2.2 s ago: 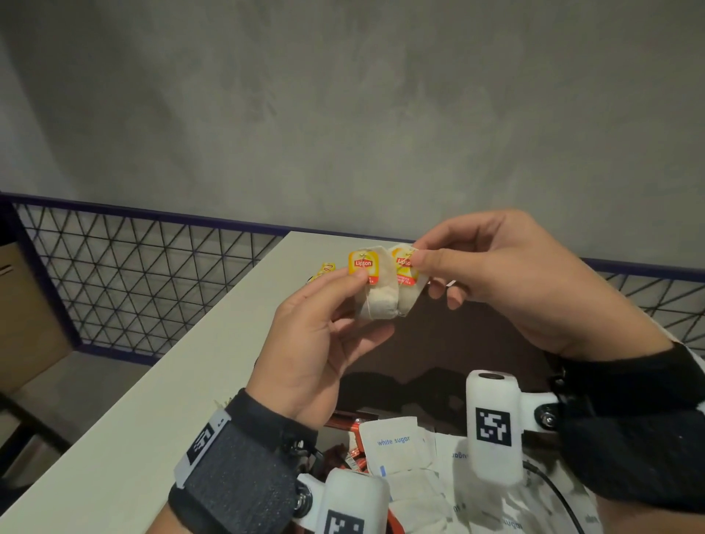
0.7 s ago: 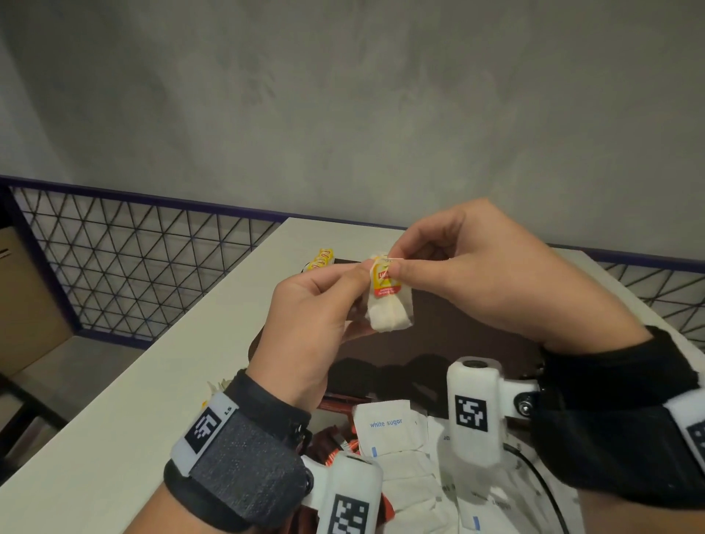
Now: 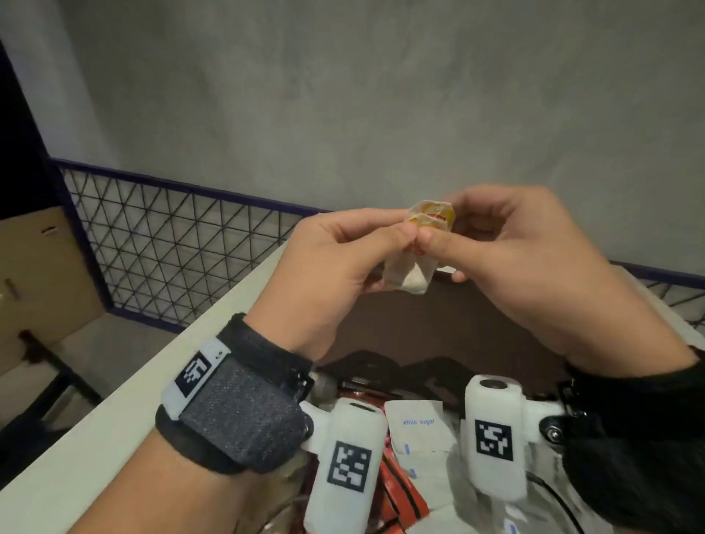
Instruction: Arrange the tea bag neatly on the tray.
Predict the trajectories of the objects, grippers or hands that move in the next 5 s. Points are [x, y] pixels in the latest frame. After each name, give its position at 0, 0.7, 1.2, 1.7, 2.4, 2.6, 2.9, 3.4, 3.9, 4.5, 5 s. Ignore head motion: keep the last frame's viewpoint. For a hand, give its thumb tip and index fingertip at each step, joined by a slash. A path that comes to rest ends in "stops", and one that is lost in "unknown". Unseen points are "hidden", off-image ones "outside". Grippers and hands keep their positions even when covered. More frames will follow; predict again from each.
pair of yellow-tagged tea bags: [419, 249] [337, 298] [341, 298] [327, 299] [328, 301] [328, 301] [328, 301] [328, 301] hidden hidden hidden
bunch of yellow-tagged tea bags: hidden [269, 415] [269, 415] [269, 415] [262, 422] [283, 383] [354, 306] [397, 333] [356, 304] [333, 287] [338, 296]
yellow-tagged tea bag: hidden hidden hidden hidden hidden hidden hidden hidden hidden [362, 286] [367, 305]
left hand: [405, 233]/[422, 223] [219, 211]/[225, 209] [220, 215]/[225, 217] [214, 217]/[216, 219] [213, 217]/[213, 220] [223, 219]/[223, 223] [273, 212]/[308, 234] [420, 345]/[445, 342] [383, 318]/[401, 298] [352, 285]/[376, 272] [367, 302]/[386, 287]
right hand: [414, 233]/[413, 235] [332, 295]/[330, 292] [327, 306]/[339, 300] [310, 291]/[325, 288] [229, 419]/[240, 403] [250, 390]/[266, 373] [333, 336]/[335, 282] [385, 346]/[365, 289] [368, 275]/[378, 258] [381, 270]/[381, 268] [372, 275]/[353, 260]

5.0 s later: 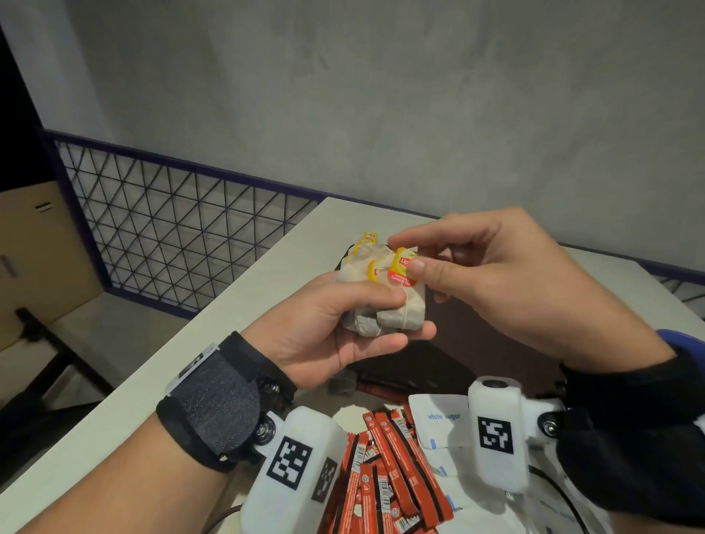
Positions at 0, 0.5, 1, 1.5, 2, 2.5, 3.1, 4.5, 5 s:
bunch of yellow-tagged tea bags: [368, 286] [361, 277] [364, 285] [363, 285] [367, 288] [359, 280] [360, 280] [276, 249] [279, 249]
yellow-tagged tea bag: [403, 297] [408, 283] [413, 295] [415, 291] [416, 300] [414, 296] [411, 298] [324, 299] [320, 299]
left hand: [406, 294]/[423, 278] [393, 276]/[405, 262] [397, 292]/[410, 270] [395, 292]/[404, 270] [404, 286]/[410, 268] [395, 267]/[403, 256] [403, 271]/[396, 256] [271, 248]/[280, 236] [267, 244]/[278, 242]
right hand: [409, 265]/[390, 248] [420, 265]/[417, 260] [419, 266]/[415, 259] [421, 260]/[413, 253] [412, 267]/[409, 257] [421, 267]/[417, 264] [411, 268]/[411, 267] [345, 306]/[341, 297] [334, 324]/[337, 307]

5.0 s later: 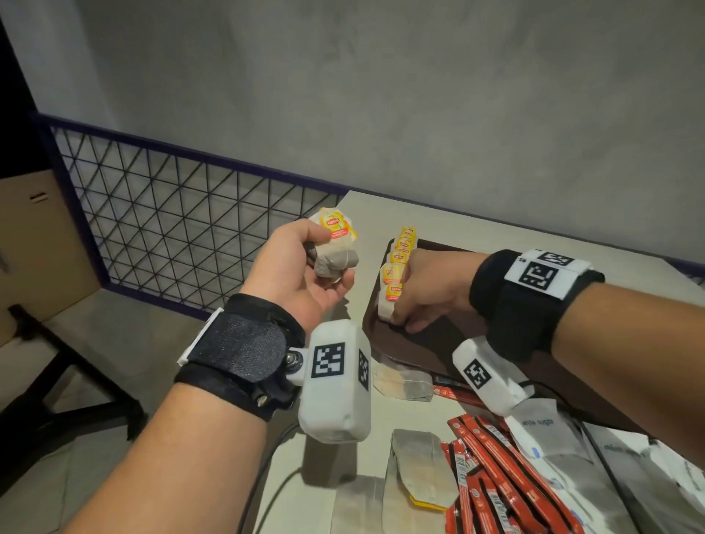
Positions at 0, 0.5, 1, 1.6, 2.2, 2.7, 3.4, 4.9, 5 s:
bunch of yellow-tagged tea bags: [334, 243] [335, 239] [335, 239] [361, 241] [331, 239] [328, 236] [332, 239] [411, 295] [410, 295]
yellow-tagged tea bag: hidden hidden hidden [390, 251] [423, 254] [397, 302] [390, 298] hidden hidden
left hand: [334, 237]/[342, 235] [338, 235]/[347, 234] [337, 233]/[344, 230] [388, 247]/[386, 239] [349, 225]/[347, 229] [345, 223]/[346, 227] [348, 223]/[348, 229] [444, 273]/[455, 265] [441, 272]/[451, 266]
right hand: [394, 323]/[391, 305] [394, 307]/[407, 262] [372, 386]/[407, 379] [409, 232]/[409, 240] [420, 256]/[431, 247] [404, 312]/[405, 296] [402, 317]/[400, 309] [426, 290]/[422, 260] [424, 287]/[420, 254]

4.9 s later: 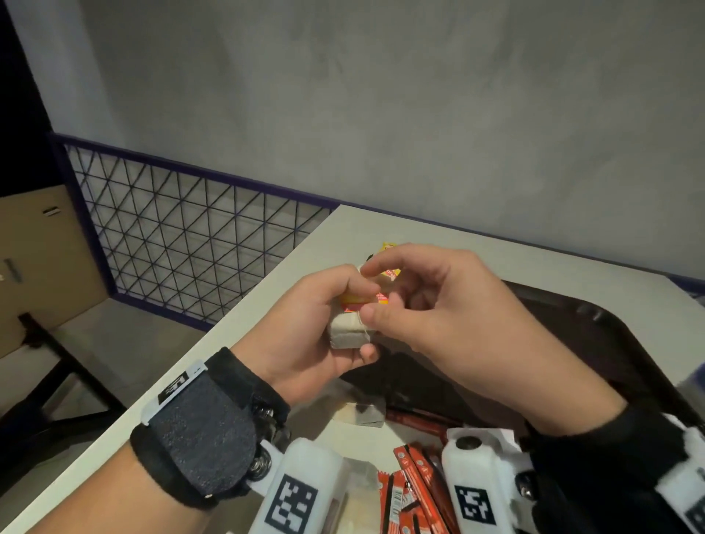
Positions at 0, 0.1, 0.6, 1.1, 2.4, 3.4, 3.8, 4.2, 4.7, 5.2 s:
bunch of yellow-tagged tea bags: [348, 317] [347, 317] [346, 308] [351, 290] [359, 282] [323, 258] [323, 258] [352, 273] [342, 264] [345, 265]
yellow-tagged tea bag: [355, 325] [353, 325] [352, 315] [387, 294] [409, 325] [379, 269] [375, 278] [392, 311] stops
left hand: [380, 295]/[396, 287] [376, 295]/[392, 288] [375, 250]/[394, 281] [367, 291]/[386, 276] [395, 305]/[387, 263] [359, 263]/[352, 237] [362, 261]/[351, 237] [396, 299]/[385, 262] [375, 278]/[367, 253] [380, 283]/[370, 256]
right hand: [360, 312]/[358, 282] [359, 309]/[357, 276] [362, 298]/[358, 297] [406, 285]/[410, 287] [398, 300]/[393, 280] [411, 281]/[394, 259] [389, 297]/[382, 288] [394, 285]/[392, 289] [394, 290]/[392, 287] [392, 288]/[397, 295]

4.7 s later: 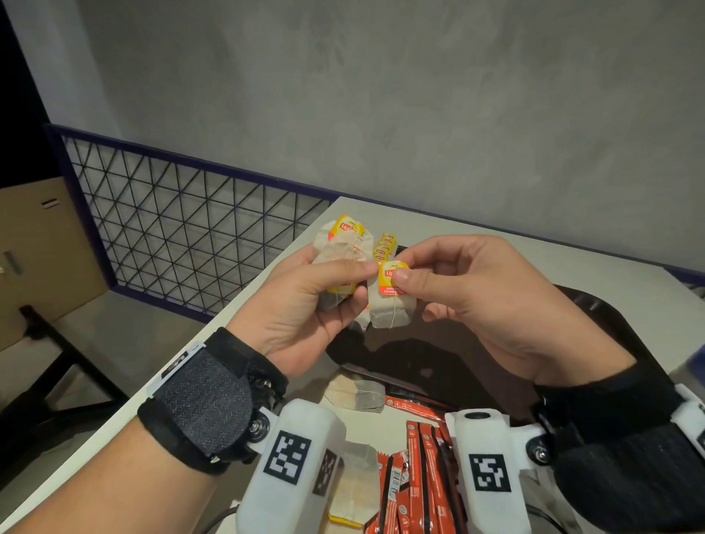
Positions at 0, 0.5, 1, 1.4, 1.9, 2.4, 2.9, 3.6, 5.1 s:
bunch of yellow-tagged tea bags: [343, 253] [345, 254] [344, 258] [296, 243] [280, 253] [301, 267] [315, 264] [359, 269] [341, 269]
yellow-tagged tea bag: [391, 295] [394, 296] [393, 298] [407, 291] [418, 240] [409, 252] stops
yellow-tagged tea bag: hidden hidden hidden hidden hidden hidden hidden [386, 287] [406, 290]
left hand: [374, 266]/[367, 242] [380, 272]/[369, 245] [378, 276]/[366, 249] [329, 250]/[321, 238] [303, 248]/[301, 244] [296, 262]/[316, 245] [312, 262]/[328, 253] [380, 278]/[393, 268] [370, 279]/[377, 267]
right hand: [393, 278]/[391, 275] [391, 277]/[397, 283] [388, 288]/[393, 294] [410, 290]/[410, 289] [429, 241]/[424, 236] [403, 241]/[409, 243] [404, 216]/[409, 220] [401, 284]/[402, 278] [426, 279]/[420, 284]

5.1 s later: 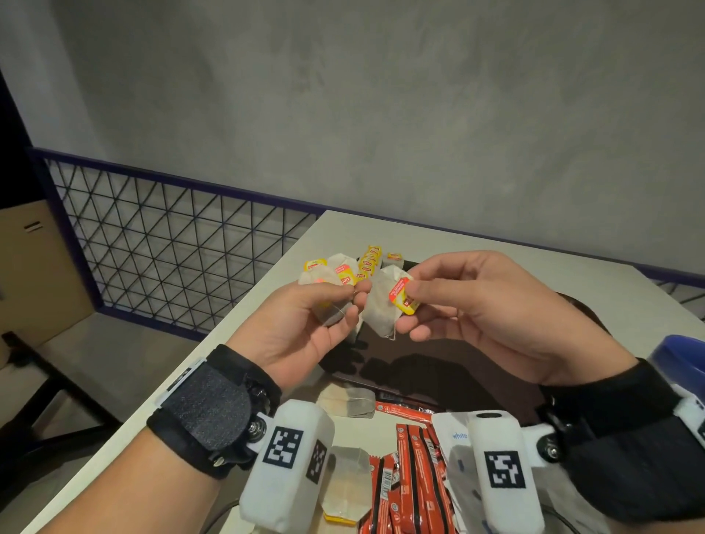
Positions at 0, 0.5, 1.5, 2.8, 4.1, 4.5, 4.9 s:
bunch of yellow-tagged tea bags: [328, 284] [347, 284] [347, 288] [315, 269] [312, 261] [308, 258] [316, 262]
yellow-tagged tea bag: [389, 301] [389, 317] [386, 328] [368, 268] [370, 260] [364, 257] [373, 263]
left hand: [356, 292]/[362, 280] [380, 299]/[381, 276] [383, 308]/[382, 285] [357, 271]/[350, 261] [353, 268]/[353, 256] [349, 265]/[349, 252] [355, 270]/[360, 256]
right hand: [406, 290]/[401, 295] [398, 296]/[391, 291] [395, 299]/[385, 288] [396, 281]/[391, 274] [395, 276]/[378, 281] stops

